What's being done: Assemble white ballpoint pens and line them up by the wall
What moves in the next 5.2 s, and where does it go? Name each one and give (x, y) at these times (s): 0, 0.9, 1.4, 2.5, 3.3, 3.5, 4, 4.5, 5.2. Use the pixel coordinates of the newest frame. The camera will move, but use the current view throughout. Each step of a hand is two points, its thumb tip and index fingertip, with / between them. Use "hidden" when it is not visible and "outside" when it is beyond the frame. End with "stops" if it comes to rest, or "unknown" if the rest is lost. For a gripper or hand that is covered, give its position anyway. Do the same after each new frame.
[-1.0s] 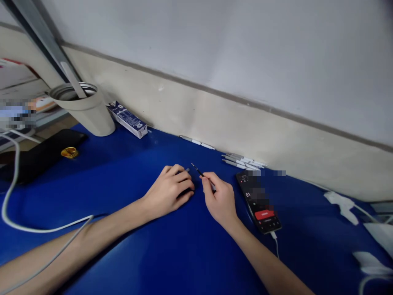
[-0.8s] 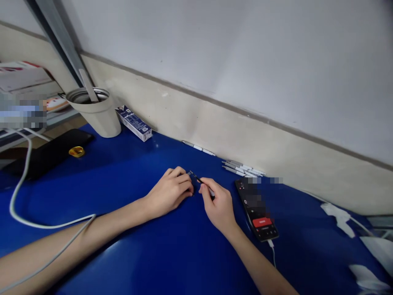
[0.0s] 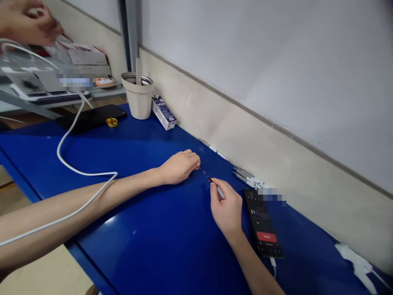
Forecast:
white ballpoint pen (barrel with refill): (219, 191) (212, 189) (217, 188) (219, 190) (214, 188) (214, 187) (214, 186) (215, 189) (211, 185)
left hand: (199, 163)/(197, 169) (205, 173)/(200, 175) (188, 166)/(200, 165) (195, 161)/(195, 162) (193, 162)/(194, 164) (194, 163)/(194, 164) (196, 164)/(195, 165) stops
right hand: (214, 184)/(209, 180) (210, 185)/(205, 182) (216, 184)/(211, 184) (217, 184)/(213, 187) (214, 186)/(211, 190) (214, 186)/(211, 189) (214, 186)/(210, 189) (214, 186)/(210, 188) (212, 185)/(206, 183)

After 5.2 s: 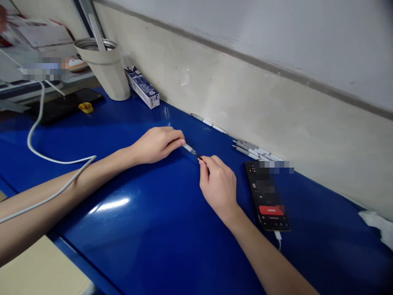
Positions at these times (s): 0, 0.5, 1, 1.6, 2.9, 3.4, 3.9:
grey pen grip section: (189, 148) (193, 156) (192, 157) (191, 155) stops
left hand: (184, 142)/(182, 145) (191, 151)/(187, 156) (191, 150)/(184, 160) (191, 146)/(183, 159) (194, 157)/(195, 153) (192, 155)/(192, 150) (195, 150)/(194, 145)

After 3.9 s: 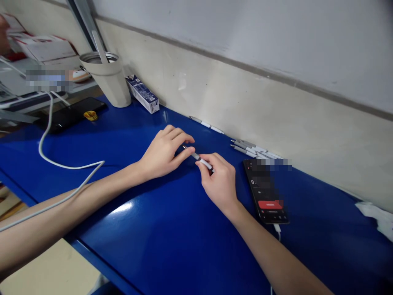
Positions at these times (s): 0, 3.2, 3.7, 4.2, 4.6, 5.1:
white ballpoint pen (barrel with refill): (205, 163) (199, 166) (199, 167) (197, 162) (196, 160) (199, 158)
grey pen grip section: (193, 153) (185, 157) (184, 158) (183, 154) (182, 152) (188, 152)
left hand: (195, 150)/(194, 145) (189, 161)/(193, 160) (189, 161)/(193, 160) (188, 159)/(193, 158) (189, 153)/(192, 150) (183, 149)/(186, 149)

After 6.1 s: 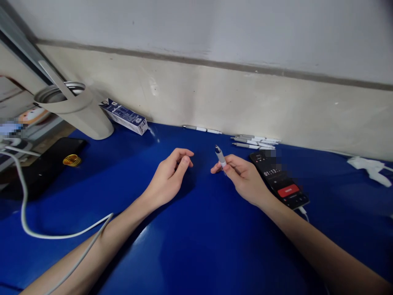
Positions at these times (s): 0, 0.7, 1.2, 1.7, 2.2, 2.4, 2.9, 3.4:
white ballpoint pen (barrel with refill): (222, 161) (214, 174) (210, 175) (210, 177) (258, 131) hidden hidden hidden
grey pen grip section: (219, 152) (200, 170) (201, 173) (203, 175) hidden hidden hidden hidden
white ballpoint pen with grey grip: (202, 129) (202, 129) (202, 129) (202, 129) (202, 129) (202, 129) (196, 138) hidden
left hand: (189, 156)/(194, 156) (196, 170)/(196, 169) (197, 171)/(193, 177) (200, 174)/(194, 179) (196, 168)/(201, 165) (198, 171)/(199, 176) (186, 161)/(190, 159) (192, 161)/(197, 158)
right hand: (221, 164)/(215, 169) (213, 175)/(209, 176) (213, 177)/(208, 176) (211, 178)/(207, 180) (253, 133)/(250, 130) (225, 135)/(220, 130) (199, 136)/(199, 140) (199, 159)/(202, 166)

